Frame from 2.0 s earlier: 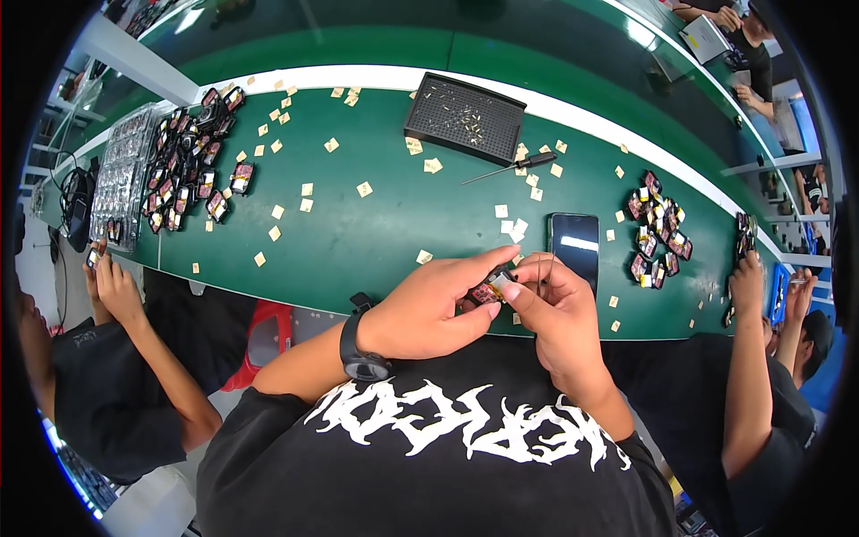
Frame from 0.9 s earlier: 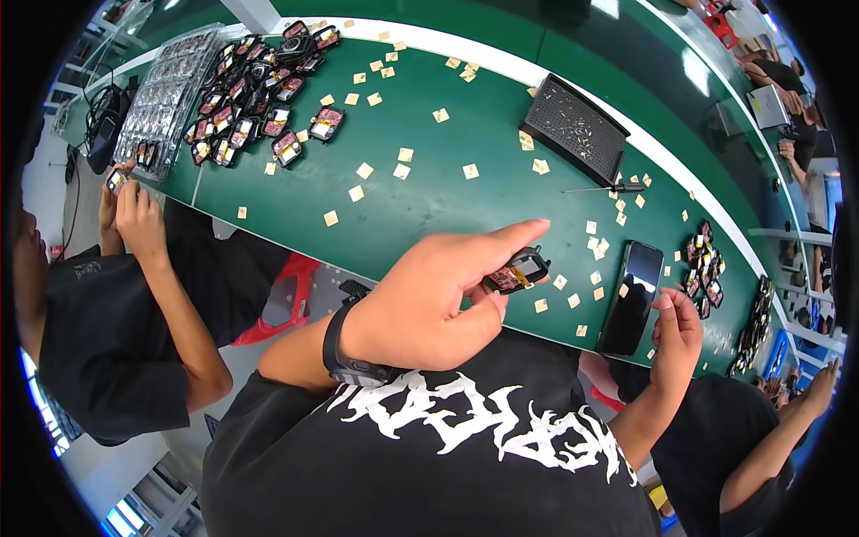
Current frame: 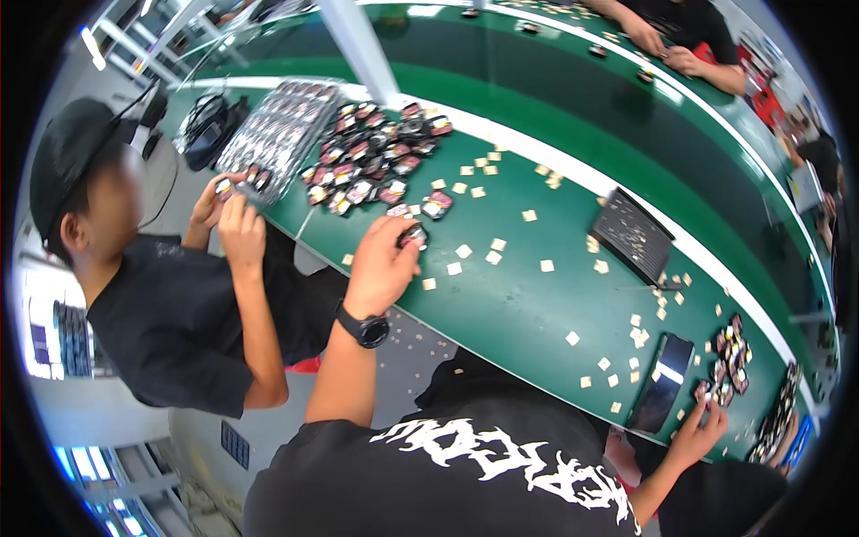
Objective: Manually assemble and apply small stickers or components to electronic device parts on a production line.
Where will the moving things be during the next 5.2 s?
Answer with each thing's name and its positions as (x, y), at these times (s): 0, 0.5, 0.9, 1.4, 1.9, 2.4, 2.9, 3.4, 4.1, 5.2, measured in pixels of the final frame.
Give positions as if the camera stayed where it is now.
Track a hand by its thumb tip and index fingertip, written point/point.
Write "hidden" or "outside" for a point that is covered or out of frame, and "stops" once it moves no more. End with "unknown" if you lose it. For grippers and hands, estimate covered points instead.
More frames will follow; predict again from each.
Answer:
black watch case with battery: (705, 392) (698, 393) (671, 387) (617, 374) (626, 391) (628, 385) (655, 383) (677, 377) (661, 371) (594, 292)
left hand: (418, 243)/(418, 227) (485, 282)/(485, 247) (613, 398)/(635, 369) (602, 379)/(624, 353) (608, 393)/(626, 382) (621, 394)/(633, 384) (643, 391)/(651, 381) (668, 385)/(676, 377) (651, 389)/(666, 376) (581, 309)/(598, 276)
right hand: (704, 404)/(712, 402) (695, 410)/(704, 409) (625, 427)/(639, 412) (632, 402)/(618, 418) (619, 407)/(622, 405) (631, 412)/(639, 413) (653, 402)/(656, 397) (672, 391)/(674, 383) (659, 378)/(666, 372) (699, 400)/(711, 394)

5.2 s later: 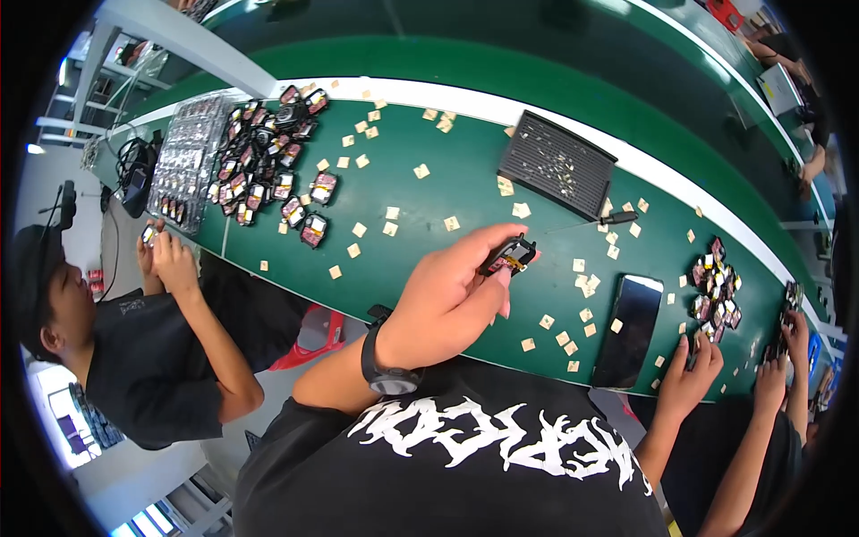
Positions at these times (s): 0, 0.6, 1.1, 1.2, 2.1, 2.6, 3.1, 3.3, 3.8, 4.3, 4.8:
black watch case with battery: (509, 256) (366, 170) (374, 172) stops
black watch case with battery: (694, 349) (692, 338) (613, 300) (602, 303) (612, 300) (618, 314) (612, 319) (609, 323) (611, 319) (615, 321) (623, 338)
metal tweezers: hidden hidden hidden hidden (632, 359) (630, 342) hidden hidden hidden hidden (650, 310)
left hand: (501, 275)/(521, 230) (365, 170)/(342, 148) (598, 313)/(608, 276) (594, 313)/(603, 272) (589, 312)/(602, 286) (594, 323)/(618, 297) (593, 325)/(613, 309) (591, 328)/(613, 310) (590, 325)/(611, 303) (587, 332)/(616, 297) (591, 351)/(628, 309)
right hand: (688, 345)/(702, 336) (683, 355)/(691, 345) (634, 341)/(643, 315) (640, 336)/(635, 319) (620, 338)/(619, 321) (616, 330)/(625, 328) (611, 353)/(625, 338) (601, 357)/(625, 324) (604, 333)/(610, 319) (600, 331)/(605, 320) (604, 341)/(615, 329)

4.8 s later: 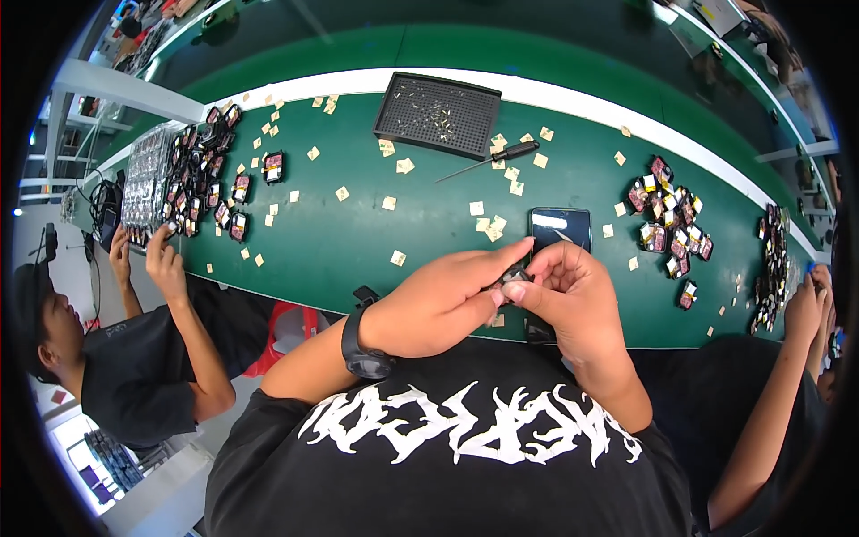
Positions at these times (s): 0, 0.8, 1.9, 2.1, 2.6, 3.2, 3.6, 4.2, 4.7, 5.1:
black watch case with battery: (515, 273) (484, 266) (268, 219) (279, 202) (265, 204) stops
black watch case with battery: (687, 294) (687, 294) (700, 283) (708, 295) (472, 275) (421, 260) (426, 270) (403, 256) (398, 272) (396, 268)
left hand: (495, 297)/(531, 243) (502, 286)/(521, 231) (293, 214)/(293, 194) (282, 207)/(279, 191) (340, 209)/(350, 187) (425, 267)/(442, 239) (430, 280)/(439, 253) (419, 269)/(425, 235) (415, 289)/(411, 248) (411, 277)/(411, 226)
right hand: (511, 284)/(526, 270) (534, 317)/(543, 262) (691, 287)/(708, 276) (696, 287)/(716, 279) (470, 310)/(494, 253) (456, 274)/(465, 238) (449, 274)/(463, 270) (455, 300)/(446, 258) (466, 316)/(432, 262) (448, 324)/(433, 266)

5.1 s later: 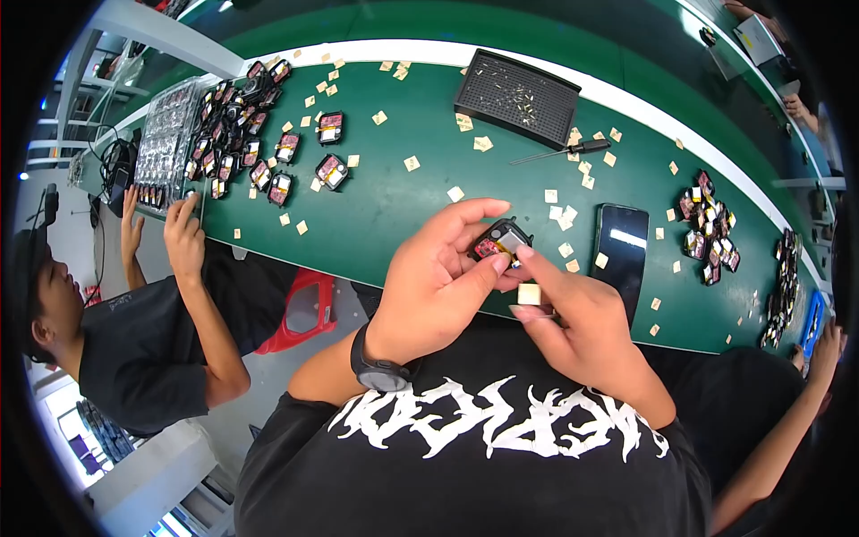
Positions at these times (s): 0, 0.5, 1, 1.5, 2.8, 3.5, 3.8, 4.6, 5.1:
black watch case with battery: (501, 244) (508, 263) (477, 217) (326, 182) (340, 184) stops
black watch case with battery: hidden hidden hidden (717, 288) (592, 251) (596, 272) (599, 274) (594, 271) (586, 281)
left hand: (499, 257)/(500, 204) (473, 284)/(509, 213) (455, 232)/(464, 194) (318, 190)/(316, 166) (564, 261)/(569, 229) (563, 265)/(571, 253) (569, 278)/(574, 254) (567, 284)/(582, 265) (560, 297)/(570, 276)
right hand: (522, 308)/(522, 247) (610, 279)/(606, 285) (581, 313)/(594, 286) (696, 282)/(722, 273) (609, 306)/(616, 301) (590, 294)/(609, 295) (585, 325)/(608, 284) (590, 290)/(588, 279) (582, 282)/(596, 272)

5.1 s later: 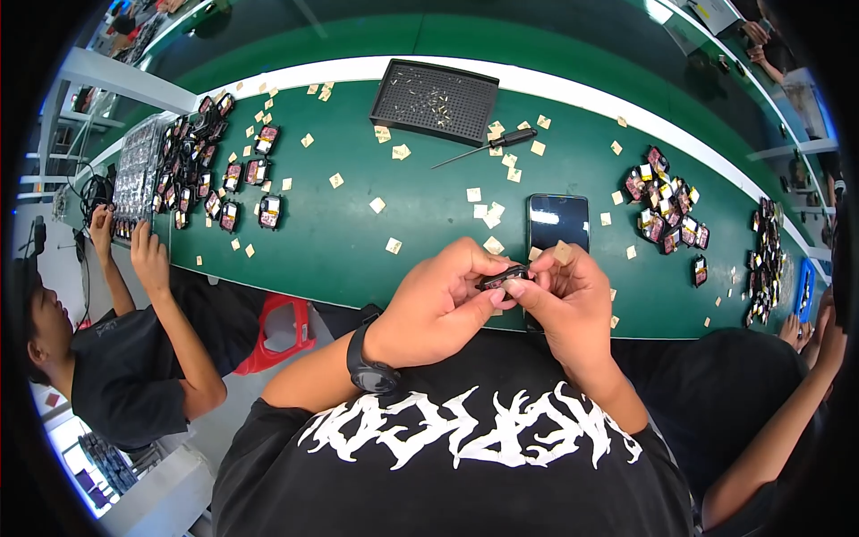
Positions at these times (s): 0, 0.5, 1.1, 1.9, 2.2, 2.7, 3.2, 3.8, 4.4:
black watch case with battery: (503, 278) (442, 246) (285, 185) stops
black watch case with battery: hidden hidden (650, 240) (486, 223) (479, 234) (475, 234) (480, 246) (465, 245) (480, 262)
left hand: (492, 297)/(499, 274) (442, 256)/(437, 229) (284, 189)/(281, 172) (469, 218)/(498, 212) (475, 244)/(488, 221) (464, 245)/(484, 217) (464, 258)/(482, 231) (451, 255)/(481, 242) (474, 276)/(491, 258)
right hand: (514, 279)/(530, 268) (634, 256)/(642, 243) (654, 256)/(658, 239) (557, 271)/(542, 231) (535, 265)/(527, 258) (504, 266)/(504, 267) (496, 273)/(506, 263) (500, 285)/(515, 274) (501, 290)/(511, 269)

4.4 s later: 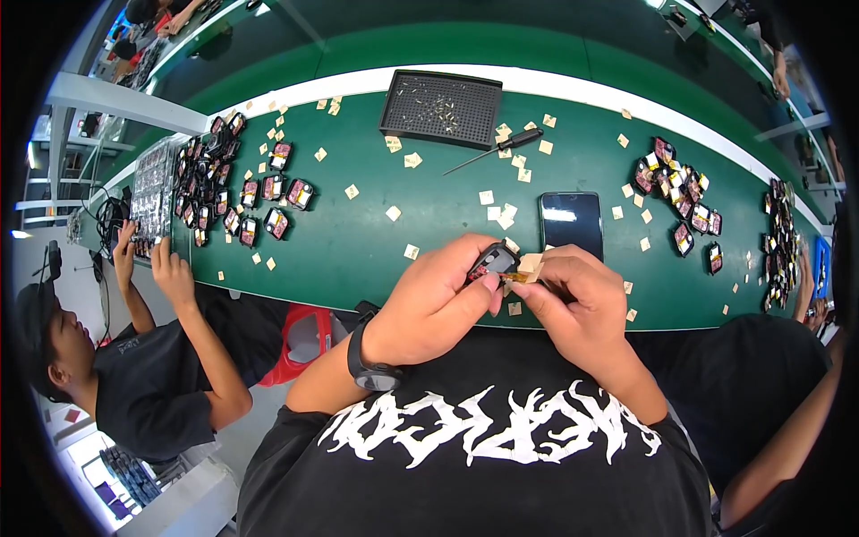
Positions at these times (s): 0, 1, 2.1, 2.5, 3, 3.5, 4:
black watch case with battery: (494, 263) (502, 267) (504, 276) (498, 276) (489, 295) (493, 310) (497, 313)
left hand: (490, 278)/(505, 259) (495, 280)/(509, 274) (500, 294)/(514, 270) (494, 291)/(499, 264) (488, 302)/(495, 288) (495, 303)/(499, 318) (498, 306)/(488, 323)
right hand: (516, 289)/(524, 269) (519, 283)/(537, 285) (514, 276)/(519, 259) (513, 284)/(513, 270) (506, 304)/(516, 296) (514, 322)/(514, 293) (515, 326)/(515, 298)

